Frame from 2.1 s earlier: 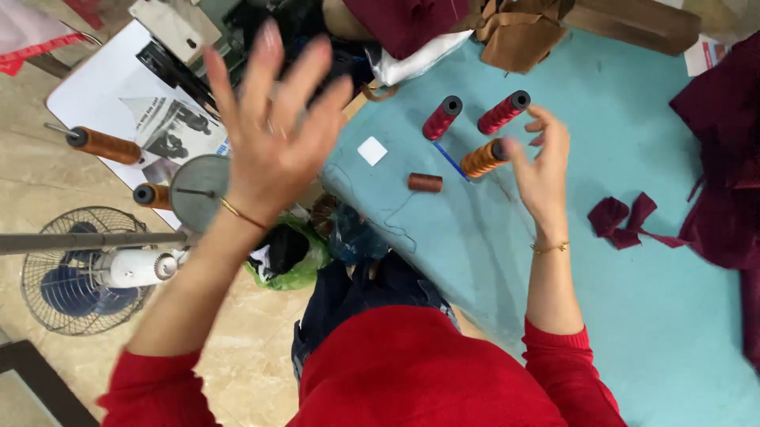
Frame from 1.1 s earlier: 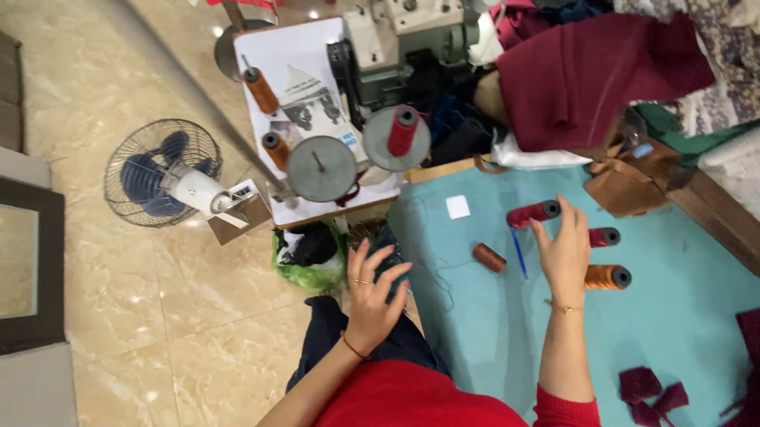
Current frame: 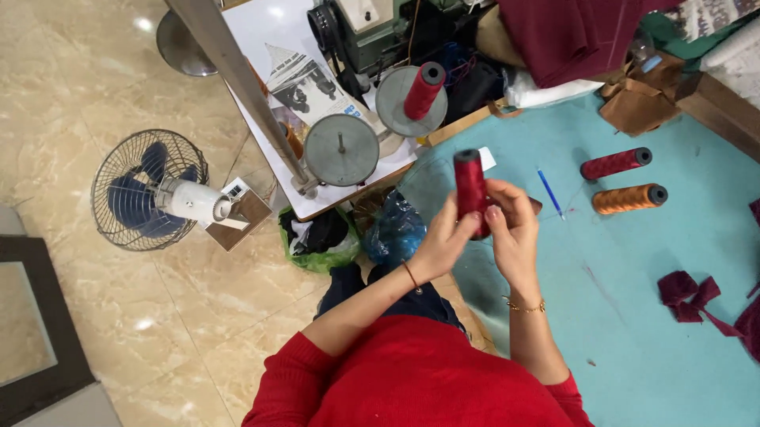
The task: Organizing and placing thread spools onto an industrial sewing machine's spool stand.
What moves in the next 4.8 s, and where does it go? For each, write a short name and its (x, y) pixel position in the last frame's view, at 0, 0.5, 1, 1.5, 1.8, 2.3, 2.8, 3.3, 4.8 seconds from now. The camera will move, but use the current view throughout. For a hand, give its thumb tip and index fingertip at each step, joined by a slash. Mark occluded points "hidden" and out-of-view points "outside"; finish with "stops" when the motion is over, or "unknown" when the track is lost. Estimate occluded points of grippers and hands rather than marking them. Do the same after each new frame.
dark red thread spool: (470, 192) (406, 153) (421, 160) (391, 185) (387, 266) (318, 319) (266, 333) (144, 291) (152, 43)
left hand: (474, 215)/(471, 197) (397, 163)/(421, 154) (412, 164)/(425, 162) (372, 182)/(396, 189) (380, 274)/(375, 254) (302, 310)/(316, 302) (249, 341)/(284, 330) (147, 320)/(128, 287) (141, 65)/(147, 23)
right hand: (487, 205)/(488, 186) (545, 236)/(543, 241) (538, 267)/(532, 266) (545, 209)/(540, 217) (422, 215)/(418, 213) (358, 278)/(358, 279) (314, 329)/(311, 332) (187, 281)/(187, 286) (167, 99)/(199, 70)

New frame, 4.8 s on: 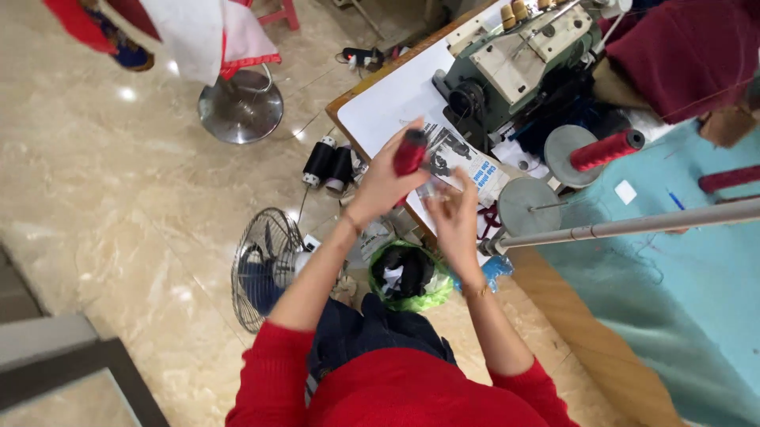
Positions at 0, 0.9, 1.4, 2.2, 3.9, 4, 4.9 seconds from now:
dark red thread spool: (410, 154) (388, 93) (441, 90) (361, 71) (387, 134) (391, 138) (403, 128)
orange thread spool: hidden hidden hidden (409, 145) (714, 255) stops
left hand: (433, 179)/(432, 143) (411, 105)/(408, 113) (447, 112)/(434, 99) (387, 59)/(391, 50) (397, 103)/(413, 116) (401, 106)/(420, 118) (401, 86)/(423, 99)
right hand: (422, 200)/(452, 170) (439, 116)/(428, 132) (469, 112)/(458, 109) (399, 145)/(416, 129) (572, 279)/(589, 265) (445, 189)/(495, 143) (417, 141)/(418, 139)

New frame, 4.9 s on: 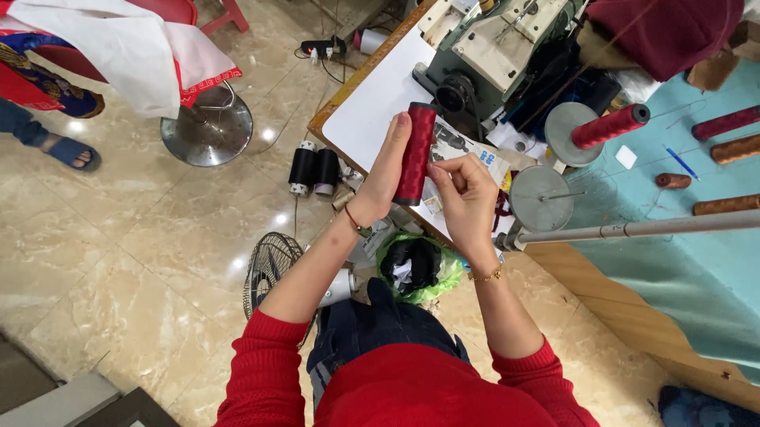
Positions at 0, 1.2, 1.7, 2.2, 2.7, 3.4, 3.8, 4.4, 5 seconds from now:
left hand: (409, 115)/(427, 115) (434, 164)/(433, 135) (425, 161)/(421, 136) (423, 160)/(422, 139) (563, 237)/(581, 212) (551, 137)/(521, 171) (543, 123)/(521, 136) (539, 113)/(525, 123) (577, 101)/(569, 111)
right hand: (432, 166)/(433, 163) (574, 150)/(564, 157) (551, 150)/(540, 160) (562, 153)/(550, 163) (509, 216)/(502, 214) (619, 154)/(609, 163) (609, 178)/(624, 149) (540, 158)/(532, 164) (553, 121)/(552, 132)

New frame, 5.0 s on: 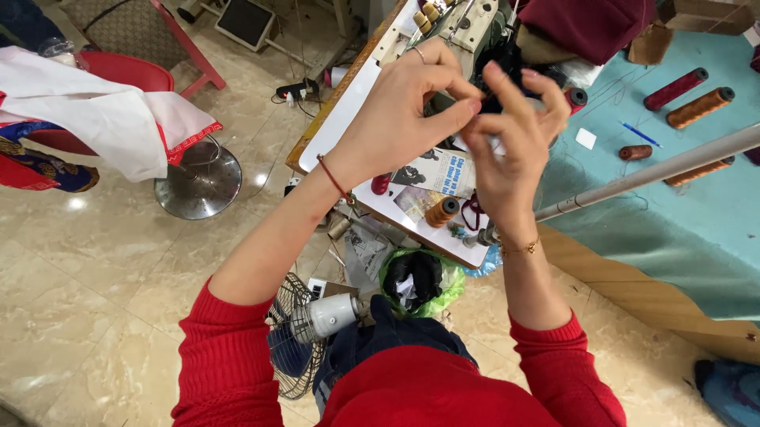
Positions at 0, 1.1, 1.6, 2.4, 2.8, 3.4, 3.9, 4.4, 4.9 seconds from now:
left hand: (477, 101)/(474, 110) (478, 37)/(480, 53) (466, 56)/(456, 72) (452, 53)/(446, 66) (439, 24)/(412, 38) (430, 83)/(456, 63) (497, 215)/(485, 215) (495, 181)/(468, 197) (505, 172)/(477, 181)
right hand: (467, 121)/(474, 130) (444, 129)/(465, 121) (482, 74)/(512, 70) (449, 88)/(454, 69) (472, 106)/(480, 128) (422, 277)/(415, 254) (467, 237)/(452, 229) (492, 190)/(490, 207) (448, 215)/(471, 190)

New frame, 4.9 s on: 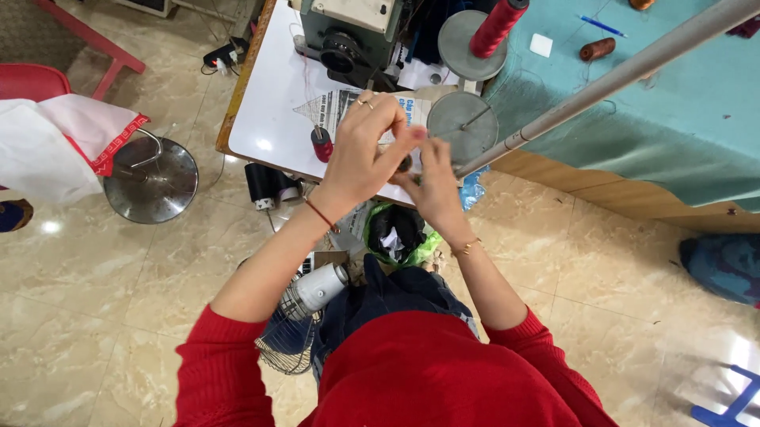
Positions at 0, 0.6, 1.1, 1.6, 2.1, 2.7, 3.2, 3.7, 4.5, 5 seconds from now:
dark red thread spool: outside outside outside outside outside outside (407, 167) (391, 176) stops
orange thread spool: (401, 164) (479, 217) outside (704, 41) stops
left hand: (425, 127)/(400, 143) (431, 96)/(429, 104) (432, 96)/(426, 107) (438, 136)/(435, 144) (430, 148)/(433, 154) (380, 152)/(378, 158) (382, 170)/(379, 179) (382, 167)/(379, 175) (399, 161)/(397, 170) (411, 128)/(415, 138)
right hand: (393, 177)/(411, 144) (488, 228)/(521, 183) outside outside outside (686, 211)/(723, 164) (400, 174)/(414, 150) (404, 201)/(409, 170) (394, 198)/(398, 194) (419, 127)/(406, 142)

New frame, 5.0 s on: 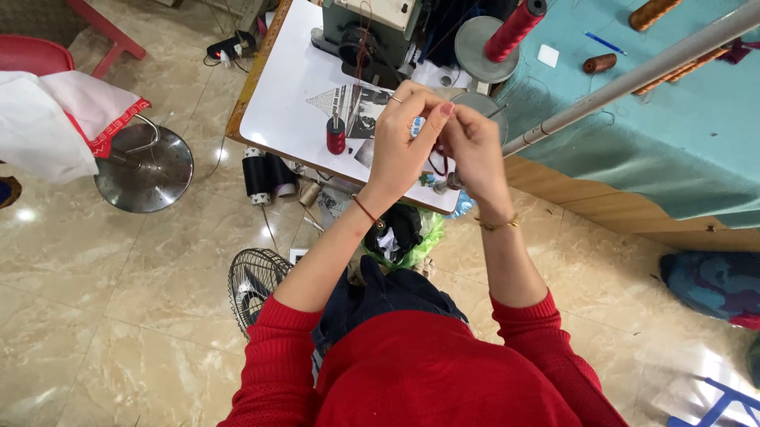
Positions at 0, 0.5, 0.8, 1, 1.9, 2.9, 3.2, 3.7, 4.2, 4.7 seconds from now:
left hand: (447, 103)/(448, 115) (494, 134)/(493, 152) (498, 151)/(480, 173) (496, 146)/(507, 150) (491, 122)/(487, 148) (539, 164)/(519, 139) (521, 160)/(526, 136) (513, 149)/(517, 142) (521, 156)/(518, 154) (513, 108)/(494, 124)
right hand: (444, 111)/(430, 126) (510, 144)/(504, 143) (503, 161)/(487, 173) (496, 196)/(467, 201) (461, 225)/(457, 215) (480, 168)/(498, 157) (487, 182)/(496, 181) (558, 206)/(561, 213) (508, 153)/(512, 170) (557, 123)/(535, 134)

